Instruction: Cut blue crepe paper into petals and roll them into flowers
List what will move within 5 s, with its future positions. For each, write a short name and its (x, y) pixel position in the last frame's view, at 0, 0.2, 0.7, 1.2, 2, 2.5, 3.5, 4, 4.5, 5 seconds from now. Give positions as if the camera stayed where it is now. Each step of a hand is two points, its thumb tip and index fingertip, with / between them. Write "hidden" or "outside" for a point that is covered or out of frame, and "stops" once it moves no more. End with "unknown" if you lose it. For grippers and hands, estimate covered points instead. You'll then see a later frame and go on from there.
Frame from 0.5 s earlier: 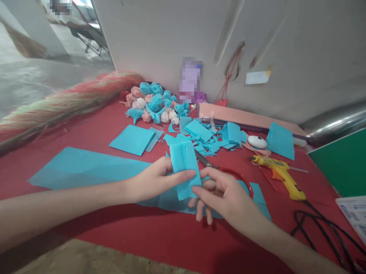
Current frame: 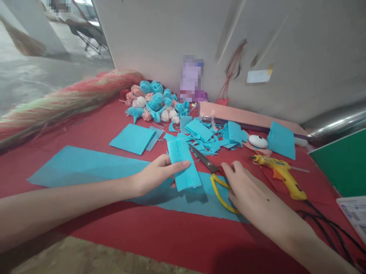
folded blue crepe paper: (183, 164) (181, 159) (176, 110) (174, 102) (182, 109) (187, 117) (185, 118) (187, 123) (189, 125) (191, 126)
scissors with red and yellow handles: (217, 174) (216, 173) (247, 156) hidden hidden (223, 171) (216, 180) (216, 182) (213, 182) (218, 183)
left hand: (193, 163)/(183, 177) (190, 158)/(185, 172) (185, 103)/(182, 112) (182, 97)/(176, 109) (192, 102)/(190, 115) (194, 113)/(192, 131) (192, 117)/(193, 127) (193, 123)/(195, 135) (193, 126)/(193, 142) (195, 127)/(198, 136)
right hand: (238, 189)/(223, 172) (236, 187)/(218, 168) (233, 159)/(221, 149) (255, 220)/(201, 214) (239, 200)/(202, 196) (217, 186)/(197, 187) (210, 195)/(201, 187) (211, 188)/(199, 188) (212, 200)/(200, 188) (210, 186)/(204, 195)

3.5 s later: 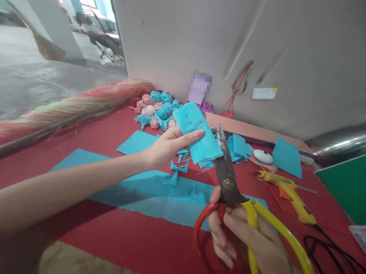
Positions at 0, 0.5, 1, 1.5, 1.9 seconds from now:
folded blue crepe paper: (198, 133) (200, 138) stops
left hand: (206, 133)/(205, 142) (206, 139)/(206, 150) (206, 142)/(204, 156) (208, 142)/(209, 150) (207, 144)/(205, 154)
right hand: (221, 214)/(211, 204) (222, 206)/(208, 204) (223, 220)/(210, 205) (220, 204)/(213, 212) (225, 221)/(210, 210)

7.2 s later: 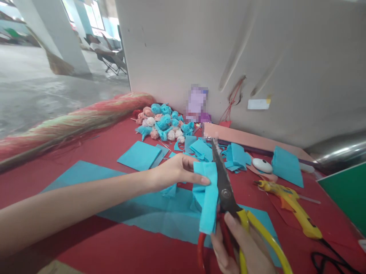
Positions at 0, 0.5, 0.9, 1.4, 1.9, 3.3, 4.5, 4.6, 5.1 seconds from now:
folded blue crepe paper: (205, 193) (207, 189) (206, 190) (208, 188) (190, 192) (206, 207) (208, 212) (209, 212) (206, 204)
scissors with red and yellow handles: (229, 213) (239, 218) (222, 229) stops
narrow blue crepe paper strip: hidden hidden hidden (231, 191) (222, 155) hidden hidden hidden hidden
left hand: (211, 184)/(211, 183) (211, 181)/(208, 178) (213, 181)/(208, 179) (218, 176)/(207, 176) (196, 179)/(193, 170) (203, 200)/(203, 200) (205, 210)/(201, 221) (204, 211)/(200, 222) (203, 209)/(194, 213)
right hand: (217, 209)/(211, 245) (227, 204)/(230, 210) (219, 198)/(215, 187) (224, 183)/(220, 196) (218, 153)/(229, 163) (212, 203)/(208, 194) (228, 209)/(218, 220) (228, 209)/(218, 222) (211, 211)/(212, 207)

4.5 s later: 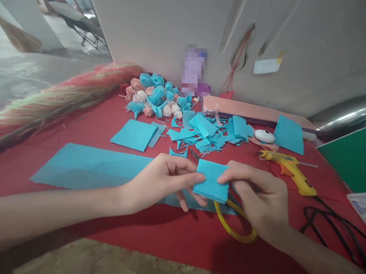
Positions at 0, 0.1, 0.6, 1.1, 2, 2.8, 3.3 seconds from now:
folded blue crepe paper: (212, 180) (212, 181) (208, 173) (208, 174) (209, 165) (209, 174) (198, 157)
left hand: (208, 178)/(204, 190) (207, 180)/(203, 191) (206, 178)/(195, 183) (202, 166)/(197, 163) (196, 166)/(206, 162) (198, 171)/(199, 167) (199, 163)/(195, 158)
right hand: (233, 176)/(222, 187) (233, 176)/(223, 189) (214, 179)/(215, 175) (212, 180)/(206, 166) (205, 176)/(206, 163) (211, 176)/(220, 187) (225, 191)/(217, 171)

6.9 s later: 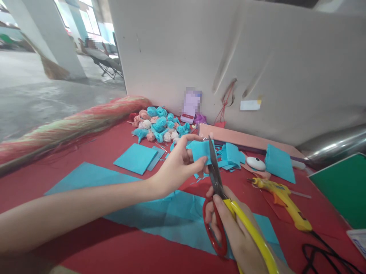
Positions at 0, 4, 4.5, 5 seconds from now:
left hand: (209, 158)/(205, 143) (208, 152)/(199, 170) (213, 166)/(201, 182) (212, 162)/(191, 180)

